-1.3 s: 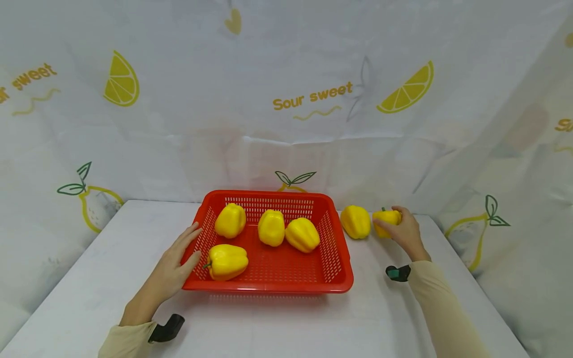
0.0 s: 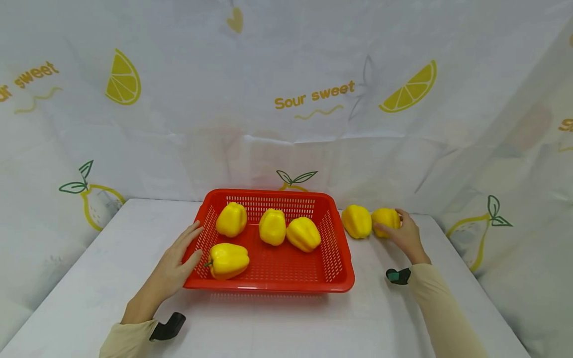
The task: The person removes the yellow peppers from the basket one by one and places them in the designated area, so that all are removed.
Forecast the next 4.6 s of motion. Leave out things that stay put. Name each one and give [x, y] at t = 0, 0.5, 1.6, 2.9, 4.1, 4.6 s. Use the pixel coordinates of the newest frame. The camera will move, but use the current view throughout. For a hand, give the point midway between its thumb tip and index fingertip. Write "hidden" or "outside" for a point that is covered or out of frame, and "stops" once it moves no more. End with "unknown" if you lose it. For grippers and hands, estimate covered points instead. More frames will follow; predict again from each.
right hand: [395, 217] [396, 221] [399, 225] [399, 217] [375, 212] [364, 214]

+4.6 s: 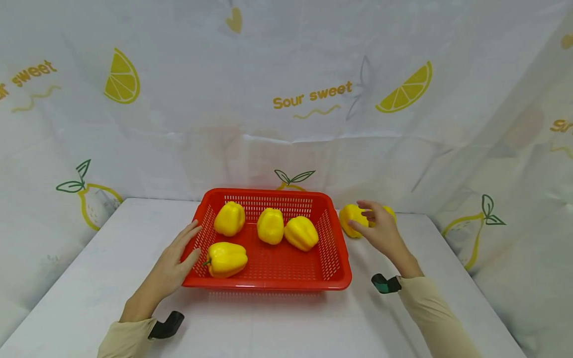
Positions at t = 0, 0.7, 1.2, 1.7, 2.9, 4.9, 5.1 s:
right hand: [361, 213] [342, 216] [325, 219] [314, 223] [306, 233] [304, 241] [302, 239]

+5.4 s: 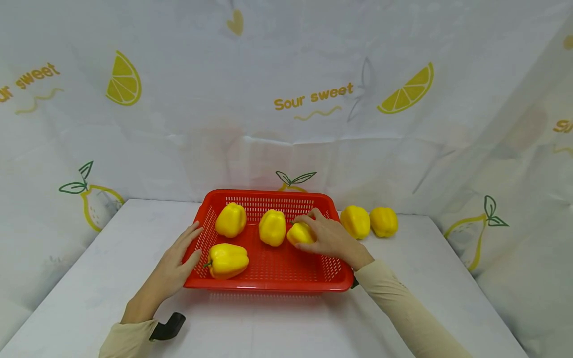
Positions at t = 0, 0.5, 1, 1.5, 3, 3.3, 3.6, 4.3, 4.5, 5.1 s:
yellow bell pepper: [303, 235] [303, 230] [303, 228] [302, 222] [321, 214] [325, 211] [334, 210] [351, 209] [354, 210] [362, 209]
right hand: [301, 235] [305, 229] [306, 228] [306, 224] [325, 213] [329, 211] [340, 209] [358, 206] [360, 208] [369, 207]

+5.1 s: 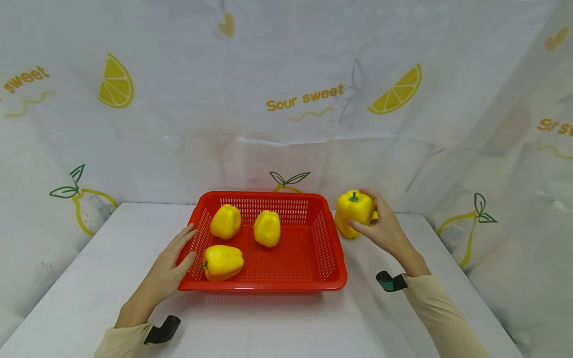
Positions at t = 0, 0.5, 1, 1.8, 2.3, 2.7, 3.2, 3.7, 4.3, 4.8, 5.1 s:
yellow bell pepper: [355, 208] [368, 208] [381, 207] [394, 205] [402, 207] [407, 211] [410, 215] [411, 216] [409, 218] [408, 221] [406, 224]
right hand: [362, 206] [376, 205] [389, 204] [403, 203] [412, 206] [418, 208] [422, 210] [424, 211] [423, 215] [420, 218] [418, 221]

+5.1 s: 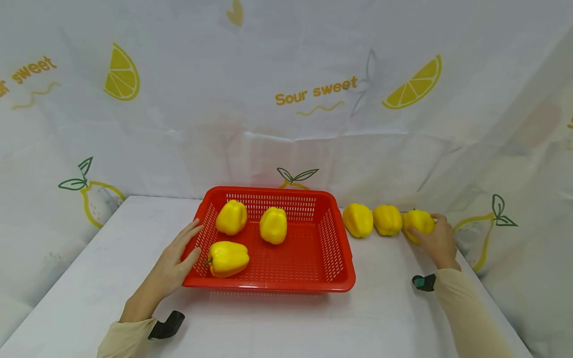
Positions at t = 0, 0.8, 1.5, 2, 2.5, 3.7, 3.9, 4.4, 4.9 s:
right hand: [430, 222] [431, 223] [427, 217] [421, 218] [411, 219] [373, 231] [367, 233] [349, 238] [329, 244]

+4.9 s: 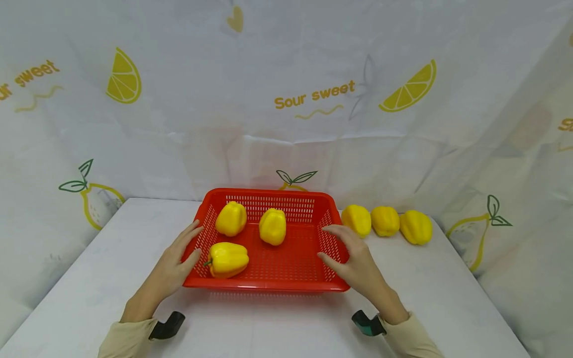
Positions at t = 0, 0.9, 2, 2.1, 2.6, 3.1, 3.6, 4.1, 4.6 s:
right hand: [328, 245] [298, 260] [264, 261] [260, 261] [251, 263] [240, 264] [232, 265] stops

